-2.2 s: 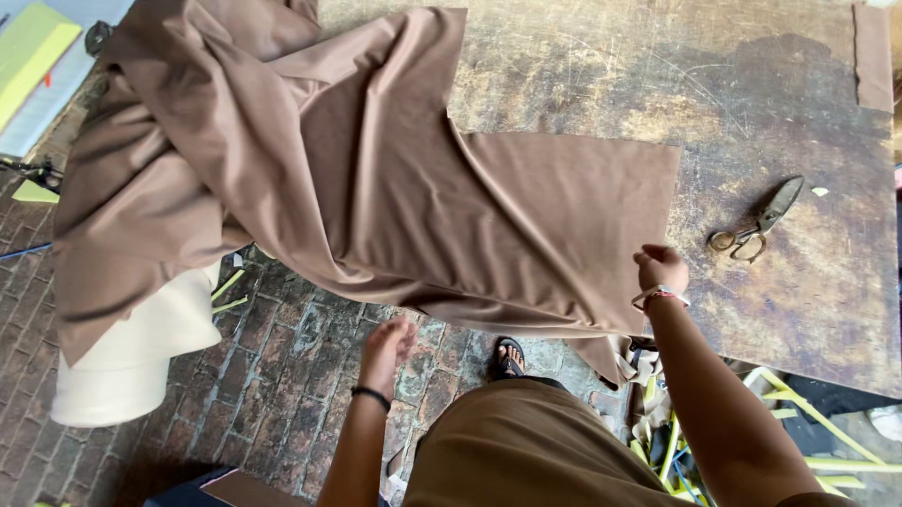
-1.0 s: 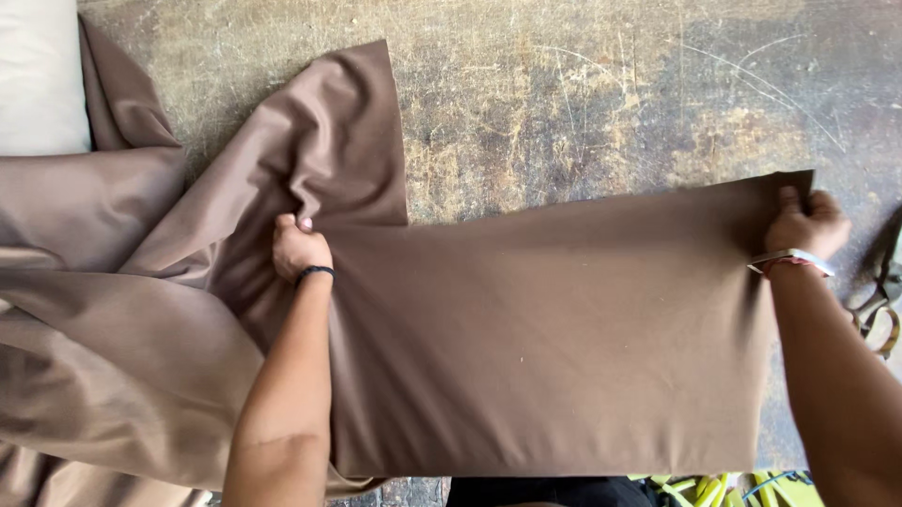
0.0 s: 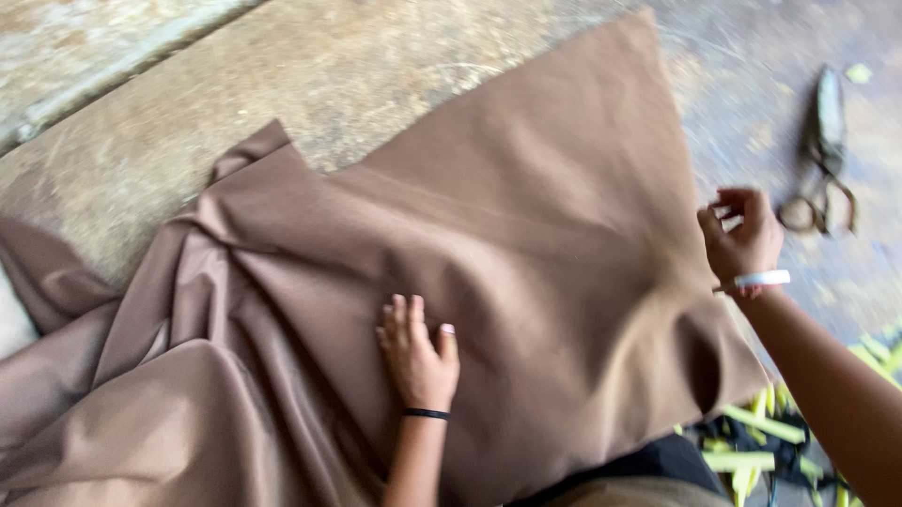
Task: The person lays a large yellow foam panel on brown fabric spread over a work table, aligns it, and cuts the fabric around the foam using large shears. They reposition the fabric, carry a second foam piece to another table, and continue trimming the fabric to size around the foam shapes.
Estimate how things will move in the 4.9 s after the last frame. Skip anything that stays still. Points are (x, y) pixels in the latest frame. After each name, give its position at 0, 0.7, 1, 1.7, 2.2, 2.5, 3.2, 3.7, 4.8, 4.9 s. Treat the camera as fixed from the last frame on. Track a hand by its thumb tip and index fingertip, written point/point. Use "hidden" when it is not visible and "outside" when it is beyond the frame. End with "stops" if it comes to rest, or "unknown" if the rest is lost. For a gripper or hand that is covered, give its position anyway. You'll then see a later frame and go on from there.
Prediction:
brown fabric: (381, 317) (432, 324) (483, 339) (523, 376) (511, 351) (512, 348) (586, 343) (571, 341) (552, 341) (572, 351)
left hand: (446, 327)/(414, 297) (593, 374)/(574, 323) (625, 380)/(603, 307) (747, 379)/(766, 328) (792, 385)/(799, 376) (803, 392)/(799, 376) (787, 333)/(772, 320) (825, 349)/(821, 337) (823, 362)/(811, 349) (824, 355)/(808, 342)
right hand: (704, 214)/(723, 205) (716, 365)/(718, 336) (797, 371)/(784, 357) (801, 405)/(799, 389) (748, 404)/(734, 394) (811, 430)/(797, 415) outside (834, 349)/(826, 330) (855, 295)/(840, 284) outside

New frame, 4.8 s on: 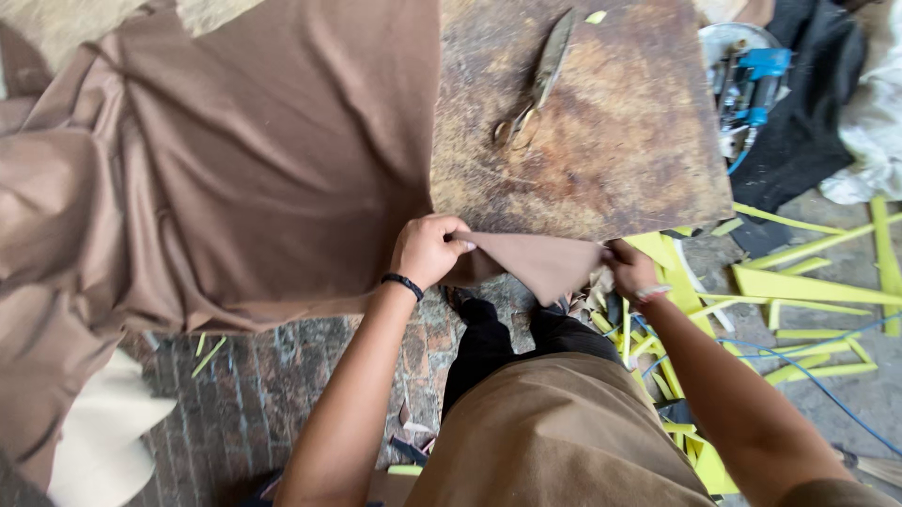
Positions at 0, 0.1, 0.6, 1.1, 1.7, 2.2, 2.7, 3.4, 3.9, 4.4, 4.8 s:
brown fabric: (240, 155) (239, 159) (244, 175) (254, 167) (228, 185) (214, 168) (248, 156) (269, 142) (247, 145) (276, 162) (246, 186)
left hand: (471, 245)/(467, 234) (486, 247)/(480, 235) (491, 231)/(482, 194) (480, 269)/(463, 224) (395, 247)/(366, 225) (273, 158)/(250, 131) (246, 82)/(230, 45) (218, 28)/(221, 24) (337, 148)/(325, 115) (224, 105)/(195, 87) (311, 194)/(301, 160)
right hand: (596, 239)/(595, 231) (660, 241)/(658, 236) (725, 125)/(725, 118) (738, 158)/(735, 154) (498, 164)/(487, 156) (381, 133)/(391, 87) (433, 7)/outside outside (335, 146)/(325, 109) (418, 56)/(452, 17) (390, 211)/(378, 185)

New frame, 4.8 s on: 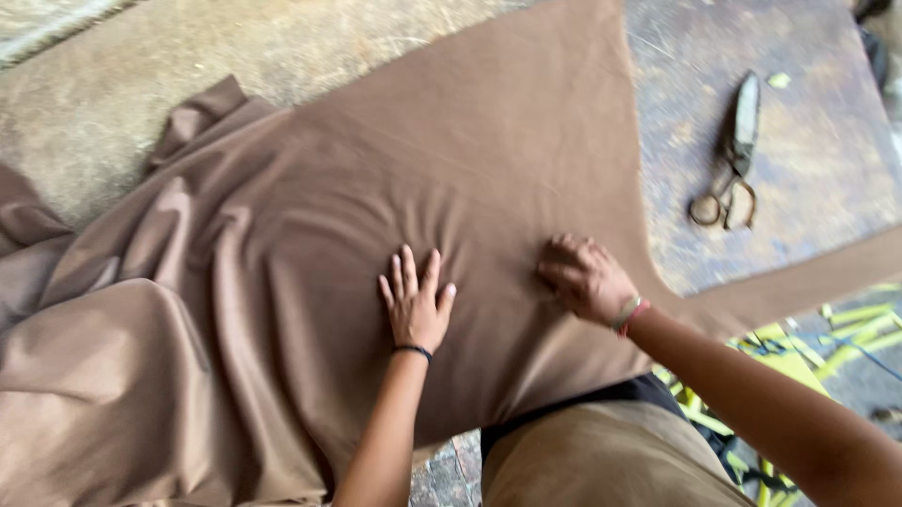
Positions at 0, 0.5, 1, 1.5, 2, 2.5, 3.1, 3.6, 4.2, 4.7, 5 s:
brown fabric: (359, 289) (338, 273) (72, 418) stops
left hand: (452, 287)/(433, 250) (474, 381)/(457, 351) outside outside outside outside outside outside outside outside outside
right hand: (561, 294)/(544, 268) (614, 285)/(604, 262) (442, 392)/(435, 377) outside outside outside outside outside outside outside outside

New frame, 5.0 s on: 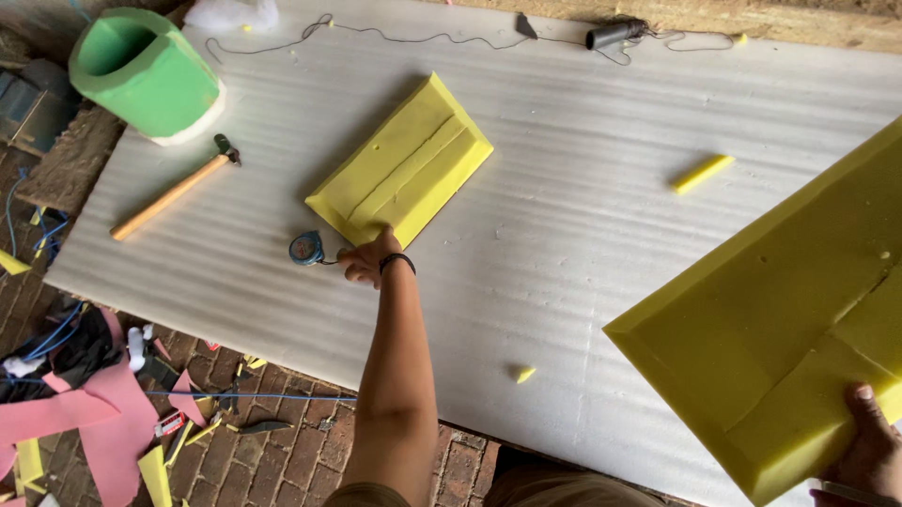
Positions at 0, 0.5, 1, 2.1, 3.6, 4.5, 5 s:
large yellow foam panel: (801, 317) (848, 360) outside outside hidden outside outside
small yellow foam panel: (402, 166) (404, 167) (638, 272) outside outside stops
left hand: (388, 225)/(343, 255) (393, 214)/(383, 221) (561, 351)/(559, 312) outside outside outside outside
right hand: (860, 389)/(839, 368) (861, 444)/(841, 416) outside outside outside outside outside

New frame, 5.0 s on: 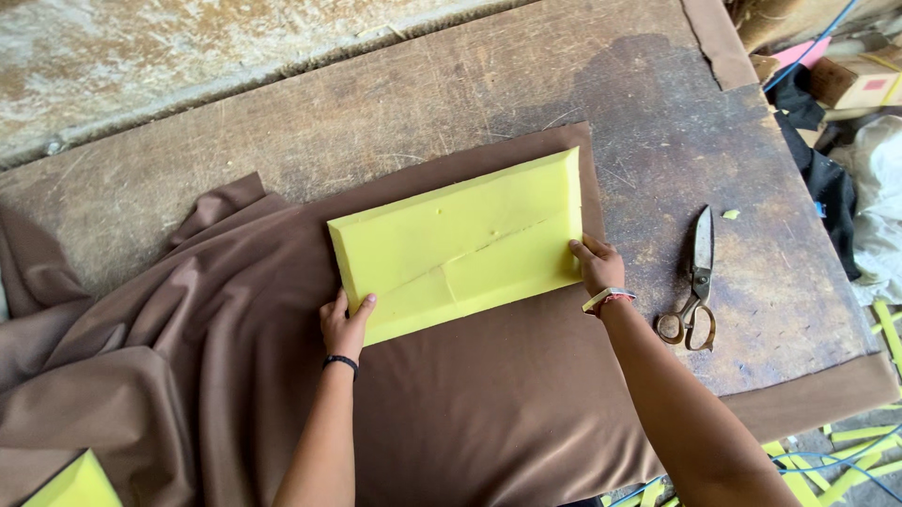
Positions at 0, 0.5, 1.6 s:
large yellow foam panel: (459, 245) (458, 238) (436, 230)
large metal shears: (698, 284) (698, 284) (668, 289)
left hand: (377, 292)/(348, 278) (373, 283)/(346, 269) (519, 377)/(435, 335)
right hand: (573, 240)/(577, 227) (567, 233)/(570, 224) (709, 321)/(705, 294)

